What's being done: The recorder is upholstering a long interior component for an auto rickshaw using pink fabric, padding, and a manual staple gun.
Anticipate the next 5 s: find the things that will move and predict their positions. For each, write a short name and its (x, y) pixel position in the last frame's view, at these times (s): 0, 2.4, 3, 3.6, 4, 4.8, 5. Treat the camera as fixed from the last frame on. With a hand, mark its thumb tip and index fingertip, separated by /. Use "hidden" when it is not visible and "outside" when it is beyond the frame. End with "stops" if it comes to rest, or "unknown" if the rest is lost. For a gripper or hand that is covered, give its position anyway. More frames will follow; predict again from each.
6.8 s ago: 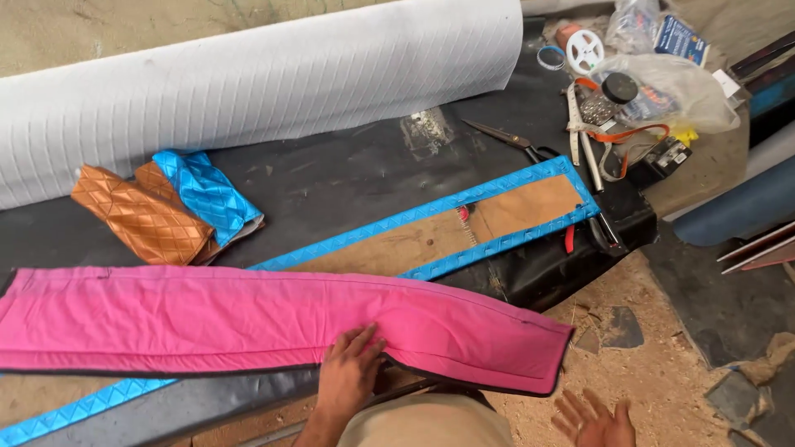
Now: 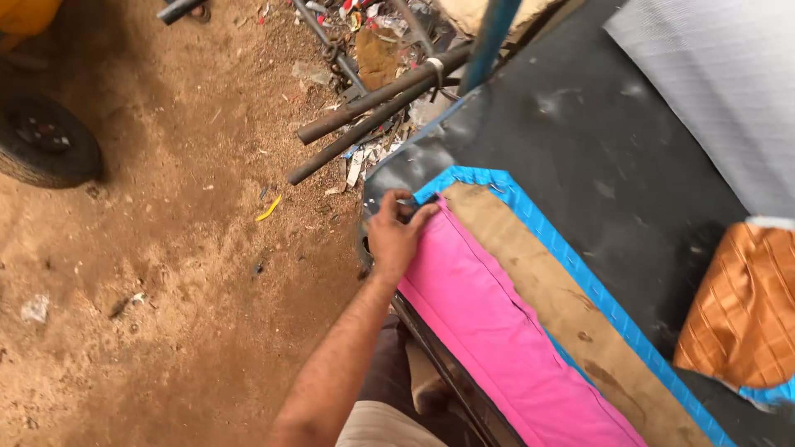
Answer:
long pink fabric panel with black trim: (547, 391) hidden (412, 355) (395, 352) (399, 376) (392, 348) (388, 347)

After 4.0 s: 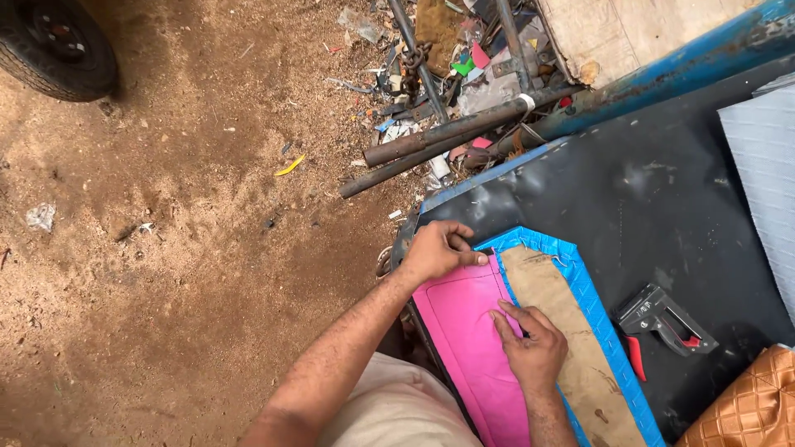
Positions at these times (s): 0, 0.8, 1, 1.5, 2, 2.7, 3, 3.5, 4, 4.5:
long pink fabric panel with black trim: (482, 366) (476, 336) (474, 334) (468, 327) (457, 333) (460, 321) (456, 323) (444, 325) (450, 342) (455, 347)
black staple gun with red handle: (661, 323) (661, 323) (661, 323) (647, 308) (644, 301) (529, 251) (540, 255) (525, 256) (544, 274) (620, 289)
left hand: (483, 262)/(471, 240) (478, 252)/(478, 243) (481, 251)/(477, 241) (493, 254)/(478, 233) (492, 258)/(477, 235) (499, 256)/(484, 224) (495, 250)/(475, 219) (492, 251)/(471, 220) (487, 263)/(467, 230) (483, 256)/(480, 240)
right hand: (493, 315)/(502, 302) (502, 299)/(510, 300) (498, 299)/(514, 303) (611, 327)/(647, 313) (629, 322)/(629, 274) (551, 252)/(540, 234) (540, 265)/(544, 245) (512, 269)/(531, 251) (551, 296)/(555, 275) (496, 435)/(508, 435)

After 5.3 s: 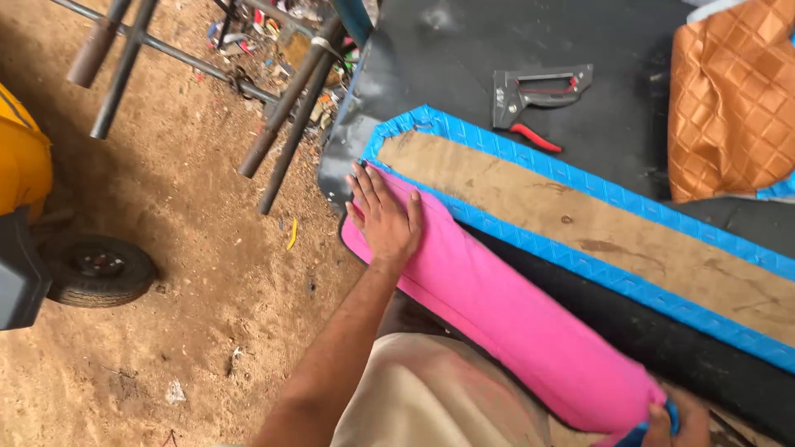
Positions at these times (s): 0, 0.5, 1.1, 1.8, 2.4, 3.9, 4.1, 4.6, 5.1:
long pink fabric panel with black trim: (528, 317) (496, 300) (478, 297) (484, 294) (484, 278) (538, 271) (538, 272) (488, 240) (490, 252)
black staple gun with red handle: (537, 98) (537, 98) (537, 98) (537, 98) (537, 98) (537, 98) (537, 98) (413, 16) (586, 168)
left hand: (416, 190)/(368, 166) (397, 199)/(358, 177) (368, 197)/(336, 182) (430, 219)/(382, 197) (475, 222)/(421, 196) (530, 222)/(452, 187) (531, 224)/(447, 188) (529, 218)/(443, 181) (521, 216)/(440, 171)
right hand: (641, 388)/(647, 380) (592, 341)/(601, 335) (546, 305)/(557, 299) (545, 281)/(552, 275) (535, 255)/(543, 257) (735, 321)/(766, 339) (691, 267)/(721, 266) (394, 64)/(400, 4) (560, 162)/(517, 139)

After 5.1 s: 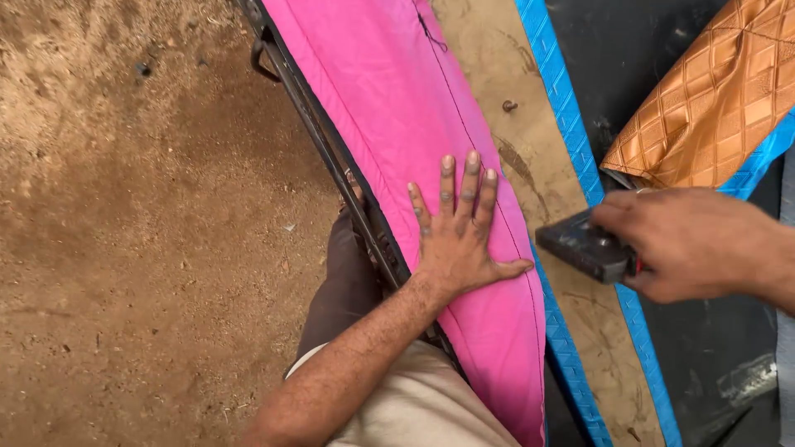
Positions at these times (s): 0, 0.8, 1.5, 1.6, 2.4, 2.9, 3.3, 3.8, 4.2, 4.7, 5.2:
long pink fabric panel with black trim: (478, 286) (498, 275) (502, 262) (501, 264) (507, 278) (523, 286) (529, 333) (544, 349) (569, 362) (565, 361) (578, 369)
black staple gun with red handle: (589, 246) (563, 244) (544, 209) (527, 206) (549, 183) (684, 362) (598, 317) (592, 320) (583, 315) (567, 300) (553, 280)
left hand: (529, 268)/(488, 166) (552, 254)/(503, 152) (552, 256)/(498, 152) (551, 252)/(496, 150) (540, 243)/(510, 171) (523, 200)/(497, 201) (504, 226)/(509, 221) (538, 204)/(533, 228) (539, 190)/(532, 222) (522, 192)/(522, 209) (511, 170)/(517, 183)
right hand: (627, 261)/(596, 200) (620, 244)/(604, 219) (626, 202)/(589, 172) (611, 197)/(586, 165) (600, 196)/(596, 174) (535, 357)/(535, 318) (499, 290)/(489, 284) (490, 281)/(487, 280) (495, 292)/(489, 294) (485, 280)/(471, 286) (475, 258)/(470, 256)

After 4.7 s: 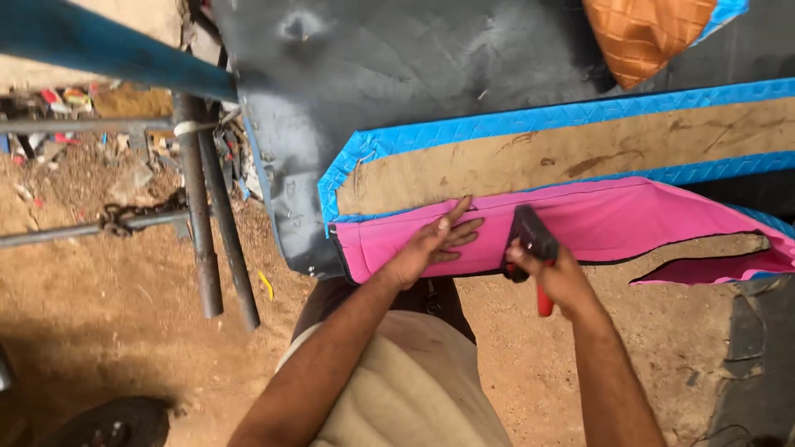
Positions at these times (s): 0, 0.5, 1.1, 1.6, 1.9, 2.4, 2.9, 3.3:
long pink fabric panel with black trim: (615, 220) (626, 216) (614, 203) (648, 202) (646, 214) (652, 217) (659, 214) (657, 223)
black staple gun with red handle: (530, 242) (510, 244) (475, 236) (479, 231) (469, 257) (448, 252) (433, 247) (479, 300)
left hand: (446, 216)/(469, 197) (428, 216)/(447, 192) (414, 219)/(423, 186) (427, 237)/(420, 195) (419, 232)/(379, 166) (422, 234)/(395, 165) (416, 234)/(400, 165) (414, 251)/(403, 185)
right hand: (515, 246)/(516, 256) (493, 245)/(492, 243) (458, 240)/(461, 246) (459, 235)/(463, 248) (450, 257)/(451, 258) (429, 260)/(433, 262) (413, 260)/(421, 264) (454, 312)/(454, 302)

